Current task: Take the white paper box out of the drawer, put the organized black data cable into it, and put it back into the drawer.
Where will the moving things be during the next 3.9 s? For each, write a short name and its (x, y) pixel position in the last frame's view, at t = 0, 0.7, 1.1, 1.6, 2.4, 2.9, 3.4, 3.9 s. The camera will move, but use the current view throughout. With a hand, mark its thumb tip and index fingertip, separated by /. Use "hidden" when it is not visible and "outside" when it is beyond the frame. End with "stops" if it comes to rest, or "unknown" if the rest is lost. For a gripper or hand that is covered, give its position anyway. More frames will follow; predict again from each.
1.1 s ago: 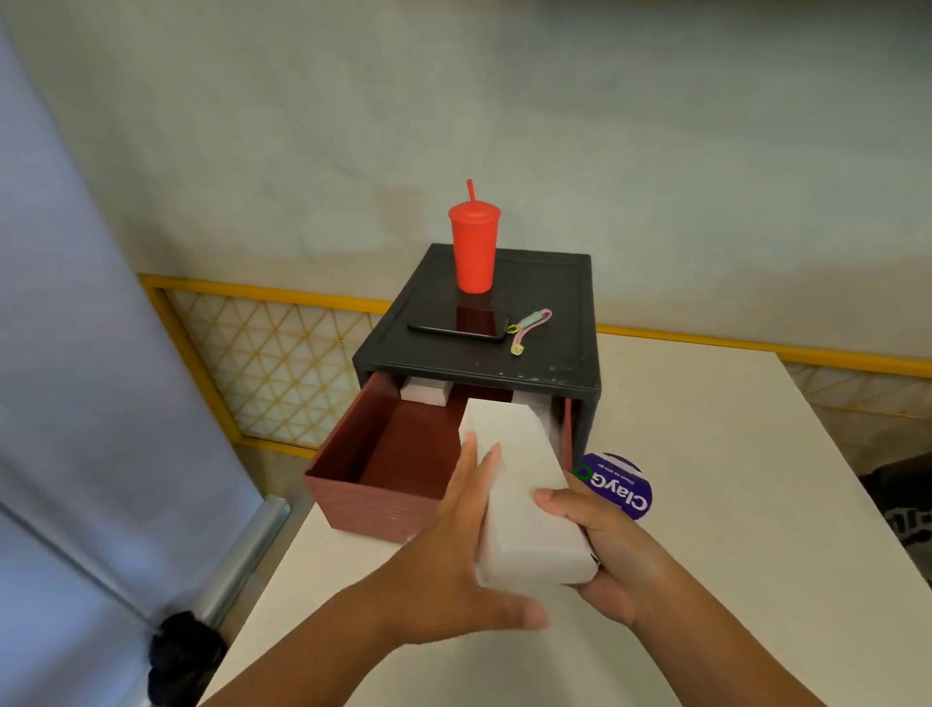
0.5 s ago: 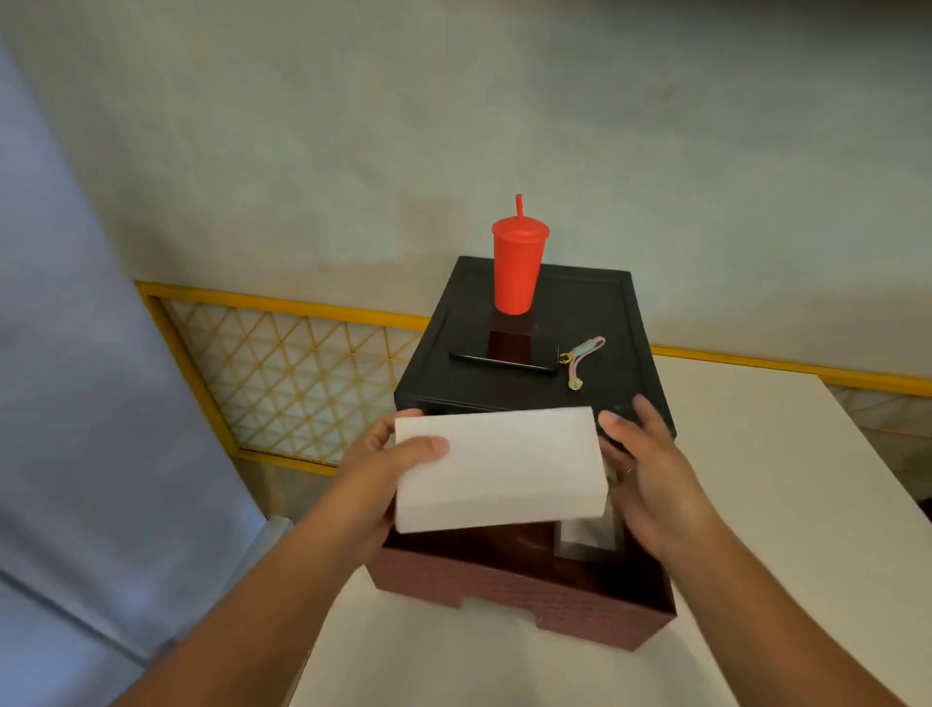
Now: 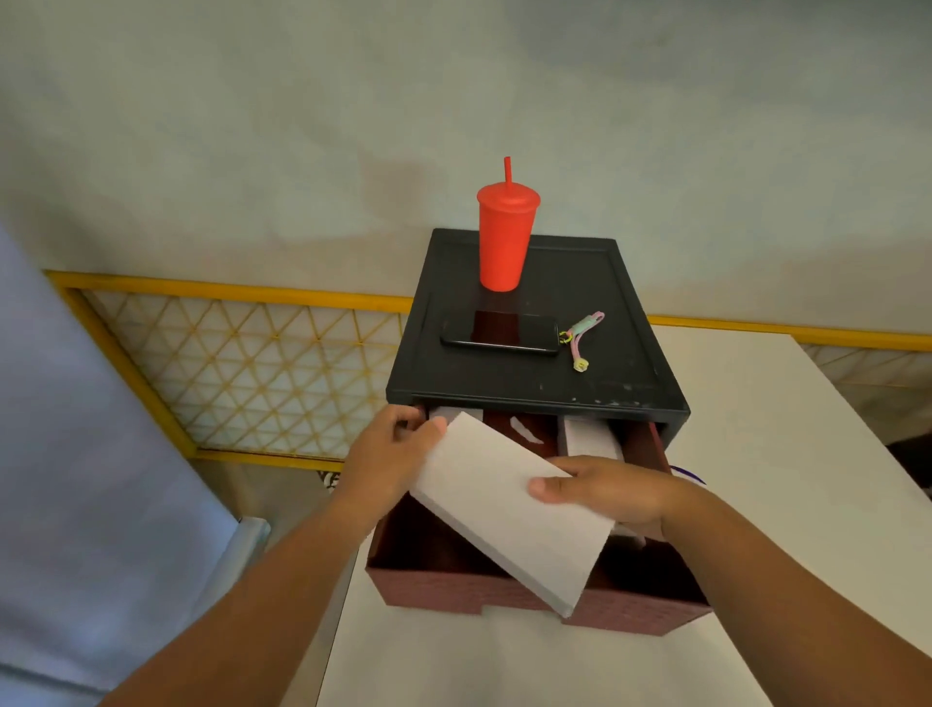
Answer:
white paper box: (513, 510) (454, 488) (433, 477) (432, 462) (505, 425) (505, 425) hidden hidden
reddish-brown plastic drawer: (524, 561) (524, 561) (524, 561) (524, 561) (531, 518) (540, 460) (537, 442) (537, 438)
left hand: (440, 411)/(425, 413) (462, 573)/(412, 457) (459, 579)/(410, 458) (460, 570)/(399, 453) (468, 548)/(441, 462) (474, 448)/(469, 370) (447, 460)/(447, 403) (451, 445)/(446, 401)
right hand: (520, 485)/(512, 487) (474, 484)/(503, 487) (436, 541)/(468, 488) (455, 526)/(472, 471) (611, 585)/(587, 509) (614, 466)/(638, 386) (637, 502)/(641, 418) (640, 499)/(639, 414)

